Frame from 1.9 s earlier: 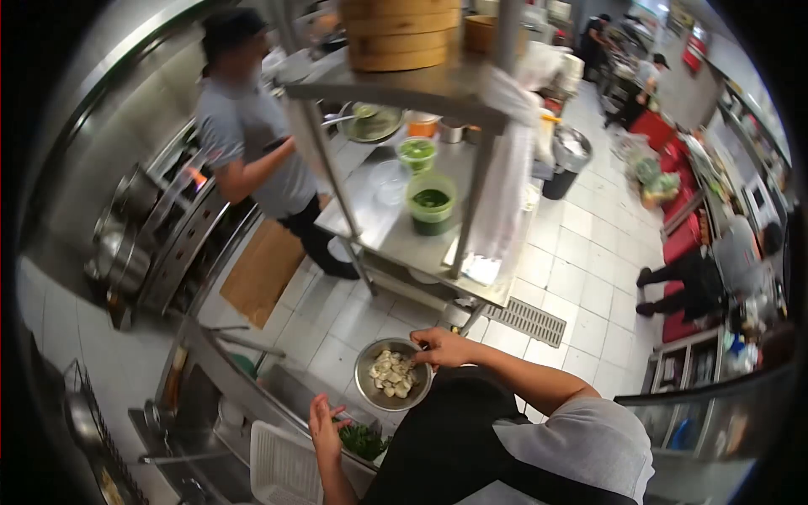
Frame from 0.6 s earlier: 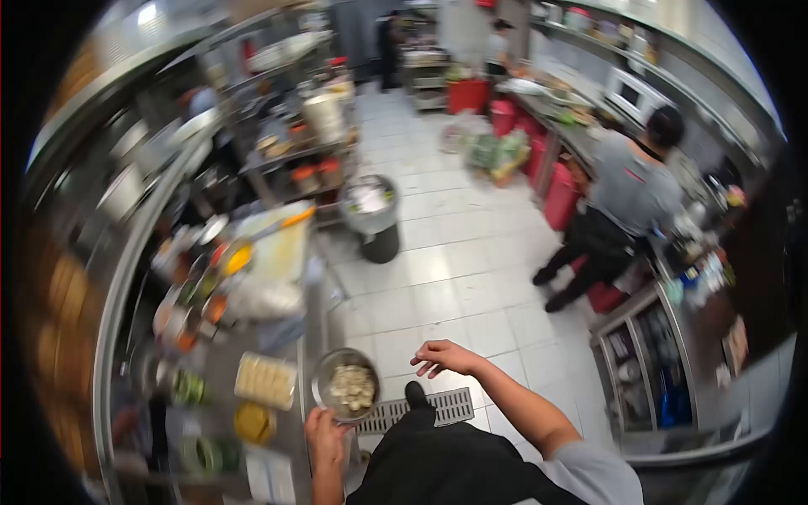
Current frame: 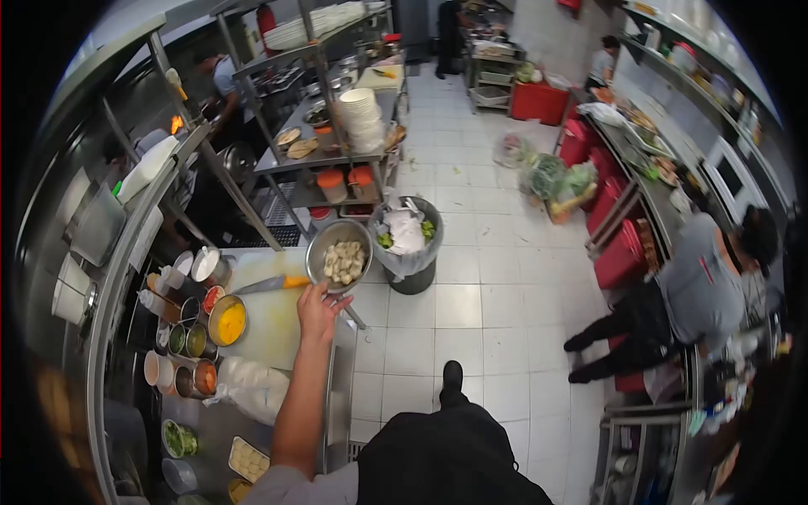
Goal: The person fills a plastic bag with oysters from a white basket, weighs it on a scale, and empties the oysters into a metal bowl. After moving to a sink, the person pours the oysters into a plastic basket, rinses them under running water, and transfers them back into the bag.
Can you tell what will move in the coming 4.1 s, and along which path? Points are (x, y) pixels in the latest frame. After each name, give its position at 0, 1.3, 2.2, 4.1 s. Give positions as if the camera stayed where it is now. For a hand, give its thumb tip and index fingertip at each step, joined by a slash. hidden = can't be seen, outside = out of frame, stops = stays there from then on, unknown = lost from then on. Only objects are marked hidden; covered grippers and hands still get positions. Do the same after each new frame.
metal bowl of oysters: (340, 256) (261, 189) (276, 156) hidden
left hand: (322, 283)/(325, 280) (264, 199)/(264, 202) (271, 165)/(273, 165) (443, 466)/(446, 465)
right hand: (511, 495)/(512, 487) (494, 243)/(495, 248) (444, 213)/(449, 218) (373, 372)/(375, 373)

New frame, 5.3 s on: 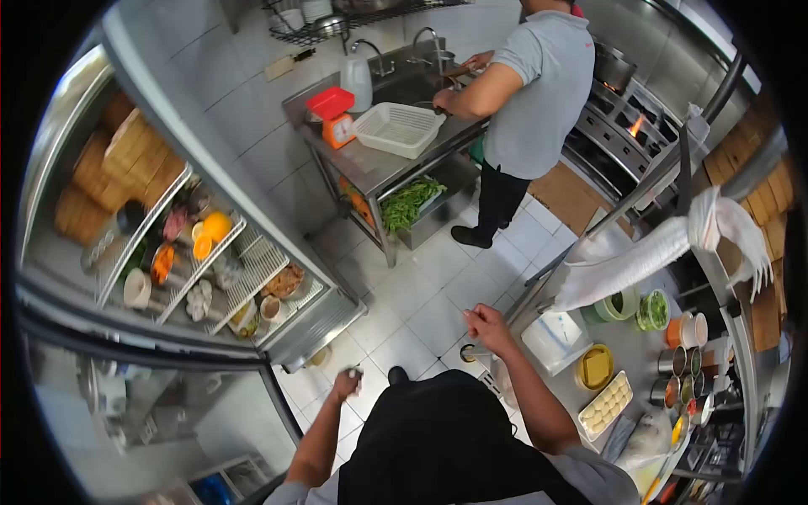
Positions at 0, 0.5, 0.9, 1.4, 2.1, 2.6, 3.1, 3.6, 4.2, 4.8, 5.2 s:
white plastic basket: (398, 129) (398, 129) (397, 130) (399, 136) (411, 143) (466, 189) (481, 184) (461, 175) stops
left hand: (362, 372)/(361, 373) (403, 172)/(385, 154) (404, 160)/(393, 146) (400, 169)/(392, 155) (358, 141)/(354, 137) (360, 150)/(358, 143) (388, 161)/(393, 155) (405, 185)/(409, 179) (466, 187)/(476, 185) (527, 360)/(536, 368) (615, 382)/(614, 382)
right hand: (465, 313)/(473, 324) (475, 260)/(474, 263) (455, 198)/(457, 200) (418, 154)/(431, 167) (426, 168)/(433, 172) (484, 220)/(479, 229) (471, 201)/(478, 213) (441, 186)/(445, 194) (523, 222)/(532, 225) (565, 294)/(584, 297) (563, 424)/(565, 422)

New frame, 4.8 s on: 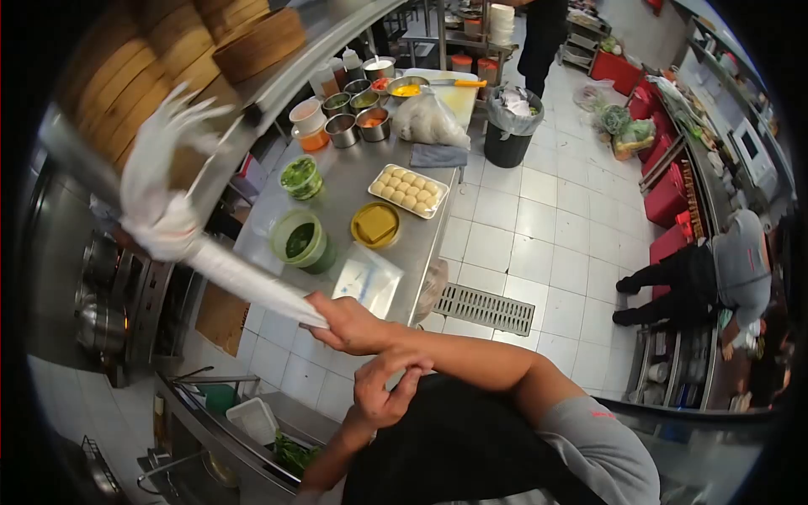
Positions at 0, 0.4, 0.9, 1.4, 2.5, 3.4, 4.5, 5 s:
clear tub of broccoli: (300, 177) (300, 177) (300, 183) hidden (466, 66) (676, 241) (721, 348) (721, 348)
white knotted towel: (221, 265) (238, 272) stops
left hand: (408, 364)/(412, 352) (384, 213)/(384, 210) (296, 196)/(299, 204) (288, 219)/(284, 221) (435, 71)/(434, 75) (669, 221)/(664, 218) (726, 333)/(724, 330) (721, 321)/(722, 319)
right hand: (319, 329)/(313, 307) (445, 238)/(442, 236) (360, 151)/(361, 154) (305, 176)/(305, 173) (491, 62)/(496, 71) (680, 253)/(679, 261) (721, 357)/(720, 360) (705, 357)/(704, 359)

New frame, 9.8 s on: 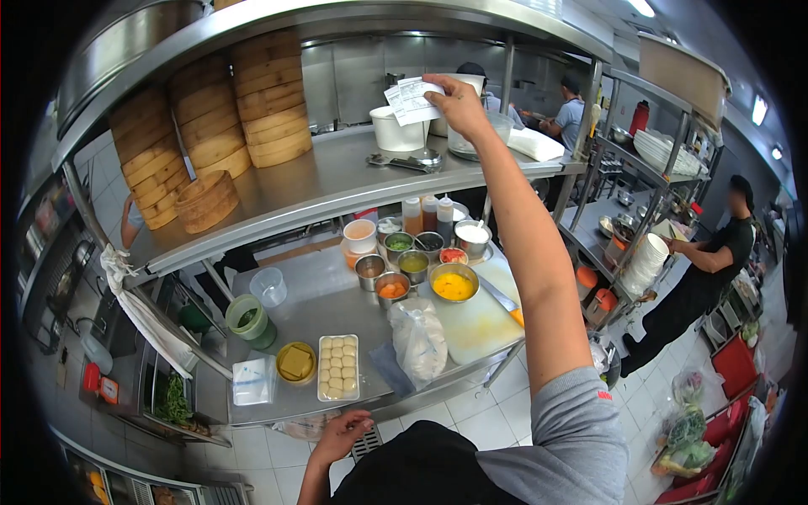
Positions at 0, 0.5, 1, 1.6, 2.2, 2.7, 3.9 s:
paper order tickets: (414, 100) (423, 119) (426, 147) (426, 147) (426, 147) (426, 147) hidden
right hand: (426, 96)/(423, 80) (429, 115)/(427, 102) (441, 137)/(444, 124) (368, 170)/(369, 157) (495, 95)/(490, 86) unknown

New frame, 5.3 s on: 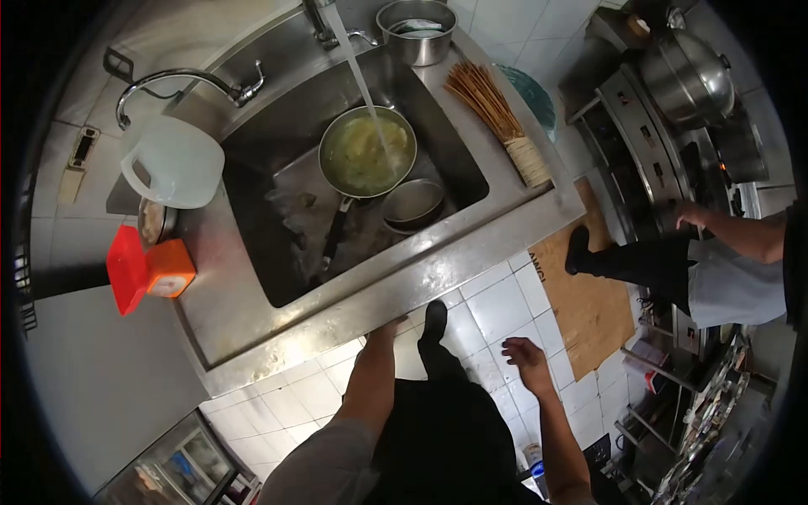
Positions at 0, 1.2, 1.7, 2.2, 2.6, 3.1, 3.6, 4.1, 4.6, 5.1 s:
white plastic basket: hidden (240, 359) (208, 323) (202, 312) stops
clear plastic bag: (300, 217) (300, 217) (300, 217) (279, 195) (315, 141) (372, 89) (359, 80) (260, 88) (205, 138) (217, 163)
left hand: (388, 289)/(386, 292) (215, 416)/(223, 398) (191, 378)/(194, 369) (193, 327)/(183, 314) (302, 136)/(302, 136) (344, 67)/(350, 74) (322, 54)/(328, 60) (325, 113)/(309, 75) (243, 125)/(259, 151) (231, 169)/(234, 156)
right hand: (512, 351)/(509, 343) (371, 70)/(360, 79) (296, 194)/(306, 181) (273, 181)/(280, 184) (314, 120)/(319, 121) (381, 72)/(380, 78) (340, 63)/(350, 63) (239, 75)/(254, 79) (192, 81)/(204, 73) (263, 142)/(270, 132)

